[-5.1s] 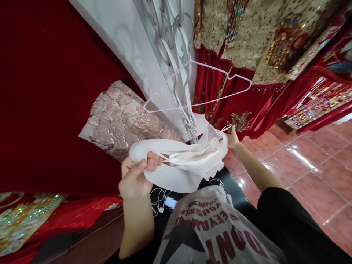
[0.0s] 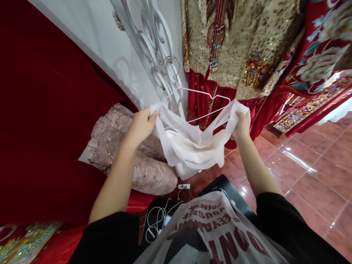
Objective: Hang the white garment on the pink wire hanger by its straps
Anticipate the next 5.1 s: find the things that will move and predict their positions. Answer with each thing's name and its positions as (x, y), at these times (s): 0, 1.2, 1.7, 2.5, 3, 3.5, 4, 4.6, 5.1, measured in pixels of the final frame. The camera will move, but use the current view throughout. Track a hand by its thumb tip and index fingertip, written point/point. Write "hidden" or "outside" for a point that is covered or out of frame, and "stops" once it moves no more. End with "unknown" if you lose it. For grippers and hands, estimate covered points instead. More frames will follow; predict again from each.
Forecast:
white garment: (194, 147) (194, 147) (193, 146) (199, 143) (194, 146) (193, 147) (193, 148) (182, 160) hidden
pink wire hanger: (190, 105) (189, 105) (187, 106) (189, 105) (185, 105) (184, 107) (185, 106) (162, 115) (128, 95)
left hand: (158, 113)/(156, 115) (161, 117)/(157, 121) (156, 119)/(153, 119) (159, 119)/(157, 121) (148, 124)/(142, 122) (178, 132)/(173, 133) (165, 124)/(166, 123) (154, 149)/(154, 143) unknown
right hand: (234, 110)/(237, 109) (225, 88)/(225, 95) (221, 100)/(219, 90) (215, 100)/(214, 94) (224, 104)/(222, 98) (186, 126)/(183, 126) (185, 126)/(184, 128) (169, 130)/(169, 132) (135, 123)/(133, 124)

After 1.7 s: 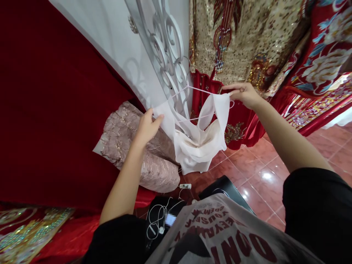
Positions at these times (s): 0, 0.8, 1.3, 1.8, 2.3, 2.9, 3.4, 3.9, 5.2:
white garment: (197, 144) (203, 140) (198, 143) (197, 144) (197, 144) (186, 156) hidden hidden (178, 150)
pink wire hanger: (193, 104) (195, 103) (192, 103) (190, 105) (190, 104) (169, 112) (139, 91) (156, 103) (177, 109)
left hand: (162, 116)/(160, 116) (165, 117)/(164, 118) (155, 120)/(150, 119) (183, 129)/(178, 131) (172, 121)/(172, 120) (160, 145)/(160, 139) unknown
right hand: (226, 99)/(225, 90) (221, 99)/(219, 94) (228, 103)/(227, 97) (191, 124)/(188, 124) (189, 124)/(188, 126) (175, 127)/(175, 129) (144, 118)/(142, 119) (159, 123)/(158, 126) (211, 106)/(209, 101)

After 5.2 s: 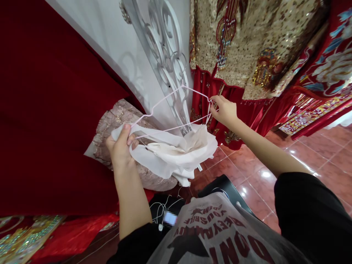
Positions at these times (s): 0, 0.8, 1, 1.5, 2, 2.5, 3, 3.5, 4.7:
white garment: (176, 153) (182, 154) (184, 159) (189, 173) (188, 170) (186, 171) (183, 160) (177, 162) (208, 152)
pink wire hanger: (175, 111) (181, 110) (181, 110) (181, 110) (181, 110) (181, 110) (185, 107) (178, 119) (189, 108)
left hand: (131, 121)/(127, 132) (139, 130)/(139, 135) (154, 145)/(148, 144) (171, 145)/(180, 145) (163, 160)/(161, 162) (174, 150)/(178, 147) (137, 131)/(135, 126) (140, 119)/(141, 124) (149, 110)/(148, 117)
right hand: (212, 106)/(210, 100) (221, 115)/(229, 118) (214, 122)/(218, 125) (175, 162)/(180, 159) (177, 146)/(182, 152) (177, 145)/(178, 150) (191, 117)/(192, 120) (187, 121)/(195, 129) (242, 105)/(238, 99)

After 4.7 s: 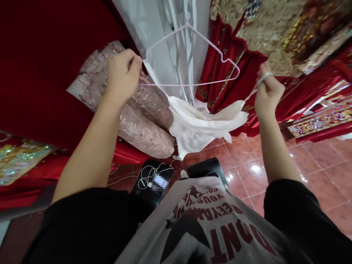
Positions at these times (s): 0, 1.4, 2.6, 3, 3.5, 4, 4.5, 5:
white garment: (201, 126) (188, 122) (173, 122) (172, 122) (184, 123) (190, 126) (189, 125) (192, 122)
pink wire hanger: (188, 60) (188, 59) (188, 59) (188, 64) (196, 65) stops
left hand: (143, 60)/(141, 68) (163, 117)/(163, 117) (95, 79)/(90, 73) (102, 72)/(76, 37) (137, 70)/(131, 48) (129, 79)/(121, 58) (146, 81)/(144, 65) (166, 72)/(160, 77)
right hand: (256, 80)/(253, 71) (182, 137)/(180, 121) (179, 105)/(175, 102) (155, 89)/(156, 93) (165, 93)/(166, 98) (167, 94)/(168, 99) (168, 95)/(167, 100) (174, 95)/(170, 95)

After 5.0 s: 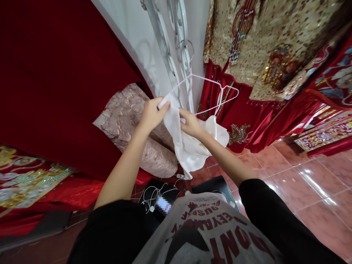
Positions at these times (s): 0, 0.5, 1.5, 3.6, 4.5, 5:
white garment: (193, 143) (192, 136) (188, 133) hidden (207, 134) (209, 136)
pink wire hanger: (195, 97) (194, 97) (192, 97) (203, 94) (207, 93) (202, 94)
left hand: (170, 105)/(165, 108) (157, 97)/(158, 101) (213, 144)/(214, 128) (228, 112)/(236, 110) (225, 89)/(232, 92) (193, 97)/(195, 99)
right hand: (176, 121)/(173, 121) (219, 142)/(213, 150) (213, 124)/(212, 133) unknown

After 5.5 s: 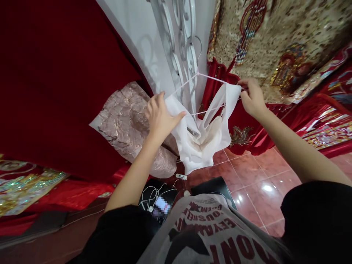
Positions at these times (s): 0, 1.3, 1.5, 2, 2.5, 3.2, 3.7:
white garment: (201, 139) (200, 140) (200, 140) (199, 139) (196, 140) (190, 148) (199, 151)
pink wire hanger: (198, 95) (199, 96) (199, 96) (199, 95) (196, 97) (166, 88) (166, 88)
left hand: (181, 114)/(168, 93) (168, 109)/(158, 107) (164, 108)/(160, 107) (166, 109)/(164, 99) (152, 97)/(157, 99) (160, 131)/(160, 131) (173, 138)/(183, 130)
right hand: (237, 90)/(235, 86) (234, 95)/(233, 90) (236, 96)/(234, 92) (236, 97)/(233, 95) (234, 97)/(232, 99) (211, 112)/(212, 109) (203, 116)/(208, 109)

